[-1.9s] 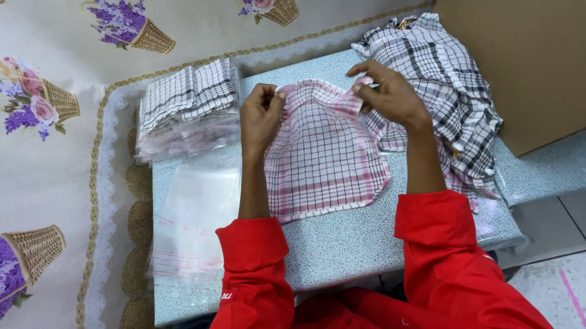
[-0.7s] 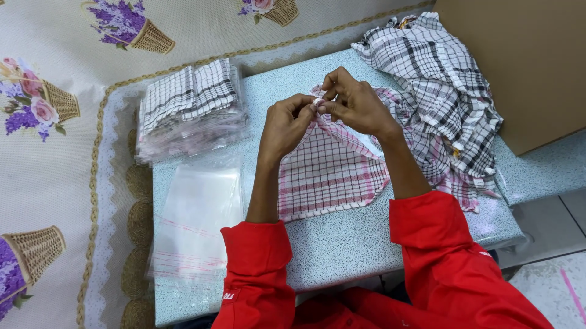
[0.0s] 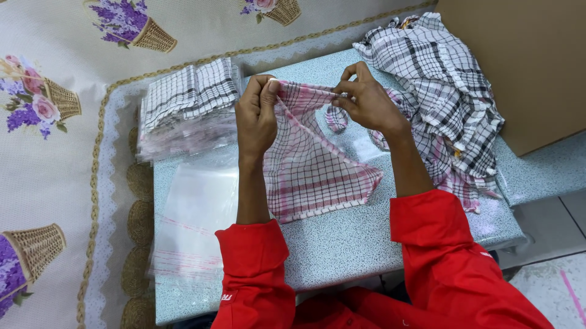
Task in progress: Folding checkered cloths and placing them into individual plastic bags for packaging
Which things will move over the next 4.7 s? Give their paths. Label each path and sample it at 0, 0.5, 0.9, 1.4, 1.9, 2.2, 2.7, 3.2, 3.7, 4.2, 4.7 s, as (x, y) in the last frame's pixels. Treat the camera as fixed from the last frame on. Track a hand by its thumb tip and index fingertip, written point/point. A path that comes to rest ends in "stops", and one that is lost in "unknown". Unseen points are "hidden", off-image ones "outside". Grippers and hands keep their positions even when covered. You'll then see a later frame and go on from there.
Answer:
pink and white checkered cloth: (309, 160) (329, 123) (356, 189) (311, 187) (321, 152) (322, 153) (322, 151) (319, 153) (317, 147) (315, 149) (314, 154)
left hand: (272, 81)/(281, 88) (260, 89)/(274, 91) (252, 167)/(279, 171) (272, 108)/(271, 116) (286, 107)/(273, 92) (284, 126)/(285, 122) (294, 146)/(297, 141) (297, 146)/(300, 144) (288, 138)/(283, 127) (279, 143)/(280, 140) (297, 151)/(299, 146)
right hand: (336, 102)/(337, 99) (379, 78)/(389, 70) (457, 162)/(458, 146) (325, 113)/(324, 107) (331, 101)/(334, 76) (310, 137)/(315, 127) (314, 146)/(315, 145) (302, 137)/(299, 137) (300, 160)/(294, 156) (322, 136)/(317, 130) (306, 136)/(302, 135)

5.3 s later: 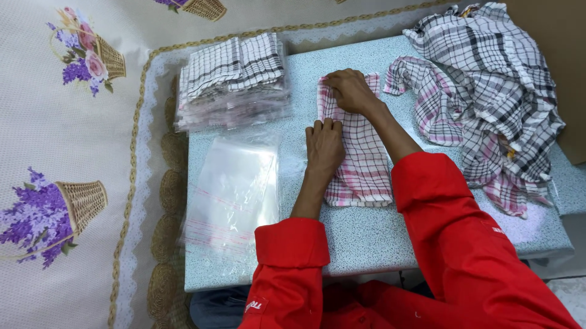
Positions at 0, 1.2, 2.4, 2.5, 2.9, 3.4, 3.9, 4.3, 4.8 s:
pink and white checkered cloth: (355, 142) (356, 135) (360, 111) (360, 113) (361, 110) (360, 110) (356, 111) (360, 111) (357, 129)
left hand: (335, 138)/(339, 129) (334, 138)/(338, 132) (349, 125)/(338, 125) (353, 125)/(339, 125) (359, 125)/(351, 131) (357, 128)/(346, 129) (336, 150)/(321, 143) (352, 130)/(341, 126) (380, 176)/(377, 166)
right hand: (333, 90)/(325, 86) (363, 110)/(359, 107) (363, 127)/(360, 132) (365, 124)/(361, 132) (361, 125)/(358, 134) (360, 124)/(353, 127) (356, 157)/(356, 132) (360, 155)/(358, 128) (379, 120)/(372, 115)

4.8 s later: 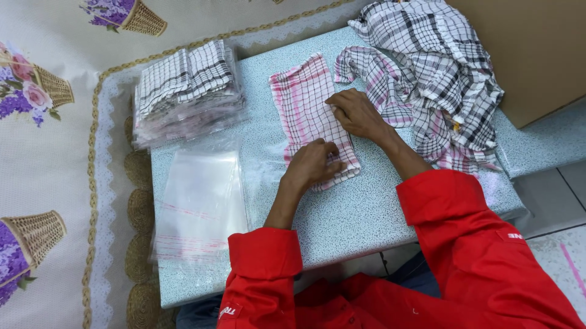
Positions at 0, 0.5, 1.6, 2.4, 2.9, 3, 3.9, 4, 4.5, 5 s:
pink and white checkered cloth: (313, 122) (318, 129) (322, 110) (322, 111) (322, 107) (322, 107) (322, 116) (325, 141) (337, 172) (334, 170)
left hand: (340, 165)/(337, 155) (333, 159)/(332, 154) (288, 139)/(288, 143) (318, 151)/(302, 146) (315, 135)/(307, 128) (317, 140)/(304, 129) (357, 164)/(350, 146) (362, 163)/(355, 147) (307, 127)/(294, 109) (299, 113)/(295, 108)
right hand: (334, 110)/(328, 106) (331, 107)/(329, 103) (313, 140)/(318, 140) (321, 126)/(327, 130) (320, 128)/(328, 133) (321, 129)/(329, 134) (343, 88)/(338, 89) (343, 91)/(339, 90) (337, 109)/(339, 86) (335, 103)/(333, 95)

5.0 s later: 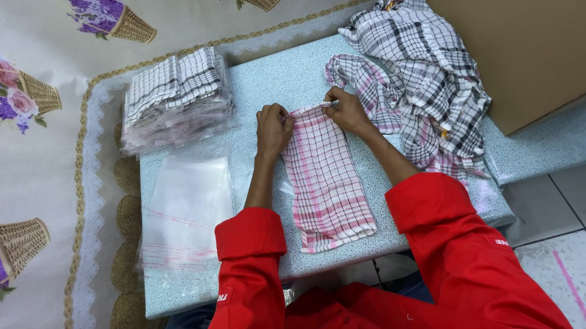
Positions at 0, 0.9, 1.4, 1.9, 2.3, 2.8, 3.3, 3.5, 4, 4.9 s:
pink and white checkered cloth: (326, 178) (324, 174) (320, 171) (316, 156) (317, 151) (318, 149) (317, 149) (318, 151) (316, 149) (305, 143)
left hand: (291, 121)/(286, 117) (280, 128)/(281, 121) (278, 121)/(279, 116) (275, 114)/(277, 108) (279, 127)/(286, 120) (283, 131)/(287, 123) (288, 118)/(280, 111) (299, 125)/(292, 105) (286, 120)/(274, 107) (278, 121)/(279, 116)
right hand: (326, 111)/(324, 103) (327, 105)/(324, 99) (324, 99)/(322, 97) (325, 91)/(322, 90) (326, 102)/(326, 103) (334, 101)/(324, 106) (327, 86)/(331, 90) (300, 118)/(296, 101) (326, 104)/(323, 81) (324, 103)/(317, 99)

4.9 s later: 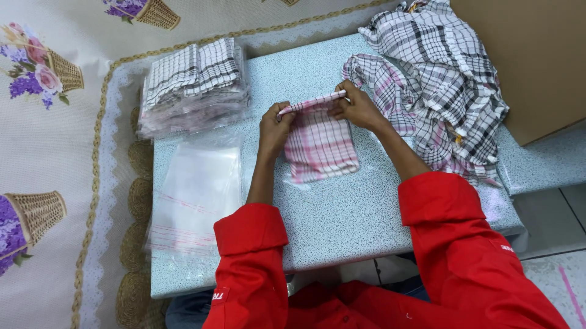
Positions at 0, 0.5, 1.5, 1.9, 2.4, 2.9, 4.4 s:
pink and white checkered cloth: (319, 139) (313, 134) (313, 139) (317, 139) (314, 141) (323, 143) (347, 162)
left hand: (294, 115)/(295, 110) (286, 135)/(290, 129) (291, 159)/(288, 152) (310, 127)/(302, 111) (300, 142)/(295, 139) (324, 179)/(330, 164) (295, 137)/(288, 128)
right hand: (341, 100)/(334, 95) (342, 117)/(337, 114) (339, 160)/(342, 152) (324, 124)/(323, 109) (317, 141)/(321, 128) (321, 131)/(320, 120) (342, 159)/(337, 139)

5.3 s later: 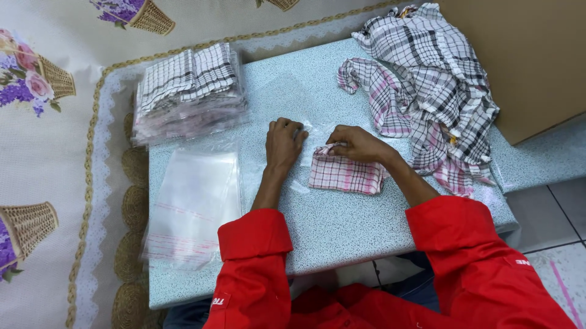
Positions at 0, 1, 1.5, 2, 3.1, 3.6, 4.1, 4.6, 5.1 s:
pink and white checkered cloth: (346, 170) (344, 163) (344, 161) (340, 156) (343, 144) (342, 140) (337, 136) (323, 127) (301, 111)
clear plastic bag: (287, 111) (292, 107) (296, 110) (295, 110) (296, 109) (296, 108) (297, 110) (302, 113) (299, 115)
left hand: (304, 132)/(301, 127) (308, 125)/(306, 124) (308, 128)/(307, 120) (307, 128)/(309, 124) (310, 130)/(310, 124) (307, 129)/(310, 123) (306, 134)/(311, 121) (281, 117)/(280, 107) (265, 116)/(266, 108)
right hand: (331, 153)/(328, 149) (326, 141)/(328, 138) (330, 139)/(328, 136) (328, 130)/(325, 112) (317, 137)/(319, 121) (316, 148)/(314, 128) (320, 144)/(313, 127) (307, 136)/(301, 116) (278, 120)/(282, 100)

